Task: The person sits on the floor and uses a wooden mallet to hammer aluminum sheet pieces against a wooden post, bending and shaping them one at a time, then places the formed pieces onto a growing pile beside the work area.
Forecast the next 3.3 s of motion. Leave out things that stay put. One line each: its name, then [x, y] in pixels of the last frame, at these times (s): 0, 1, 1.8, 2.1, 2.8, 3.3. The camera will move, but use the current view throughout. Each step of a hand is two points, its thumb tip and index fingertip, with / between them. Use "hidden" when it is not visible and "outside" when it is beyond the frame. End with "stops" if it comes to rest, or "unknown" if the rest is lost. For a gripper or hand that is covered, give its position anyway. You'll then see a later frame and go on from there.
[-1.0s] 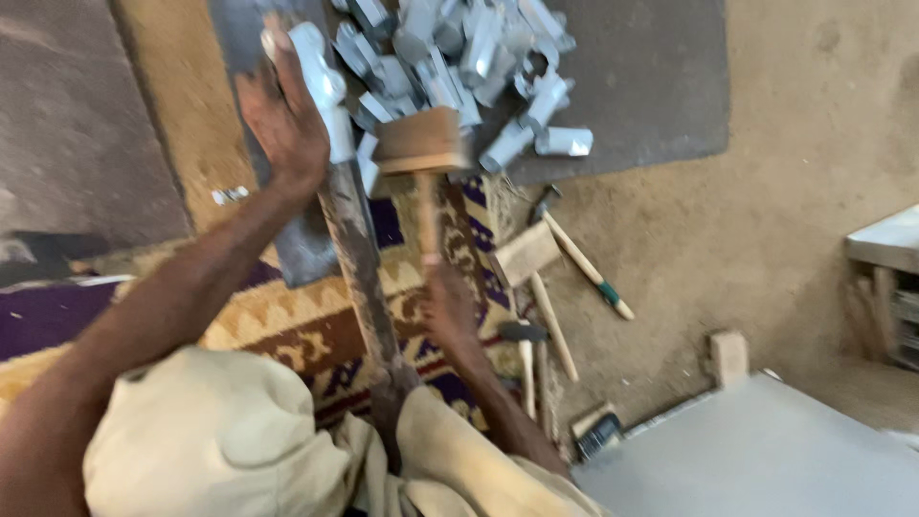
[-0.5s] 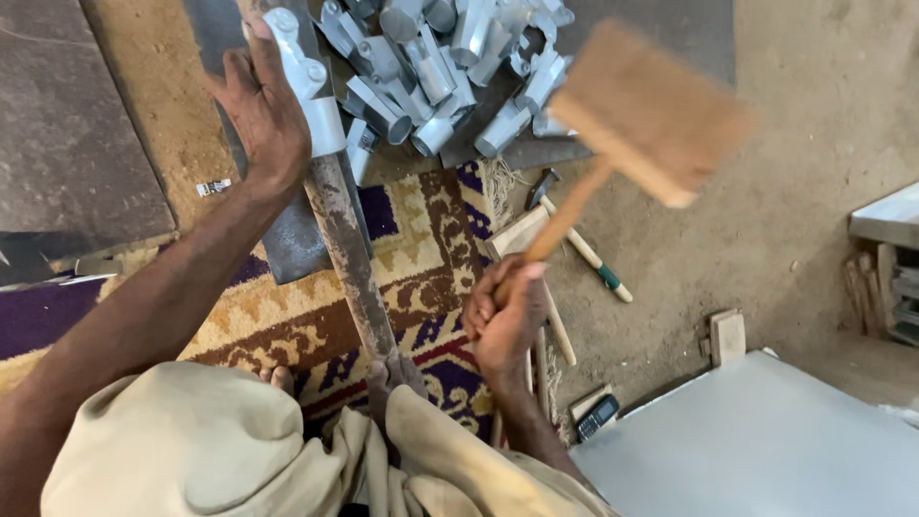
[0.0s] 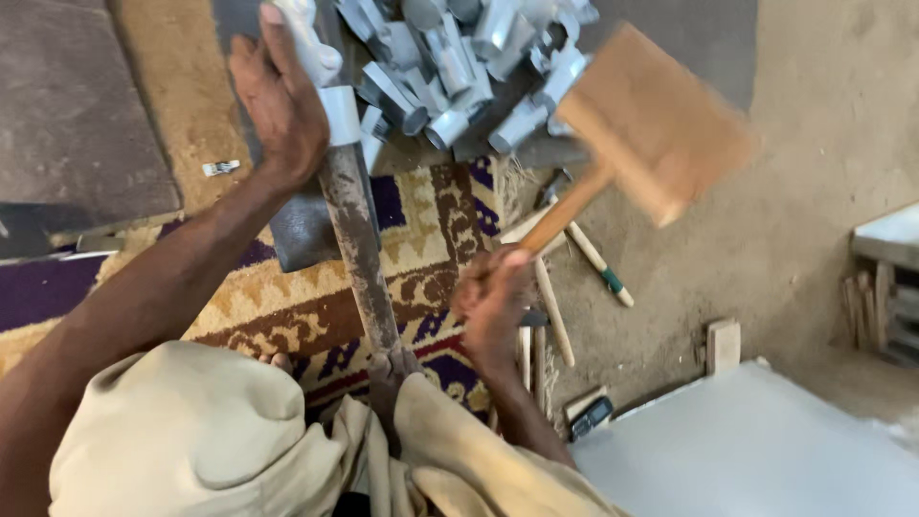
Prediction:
wooden mallet: [636, 144] [434, 134] [406, 137] [468, 157] [499, 75] [457, 201]
curved aluminum sheet piece: [322, 69] [314, 68] [317, 38] [309, 39] [320, 38] [329, 43]
left hand: [278, 26]/[300, 58] [272, 22]/[296, 31] outside/[297, 10] [276, 14]/outside [298, 29]/outside [303, 24]/[314, 29]
right hand: [509, 245]/[469, 263] [435, 239]/[419, 251] [414, 252]/[406, 251] [445, 262]/[442, 275] [476, 227]/[460, 259] [442, 292]/[438, 299]

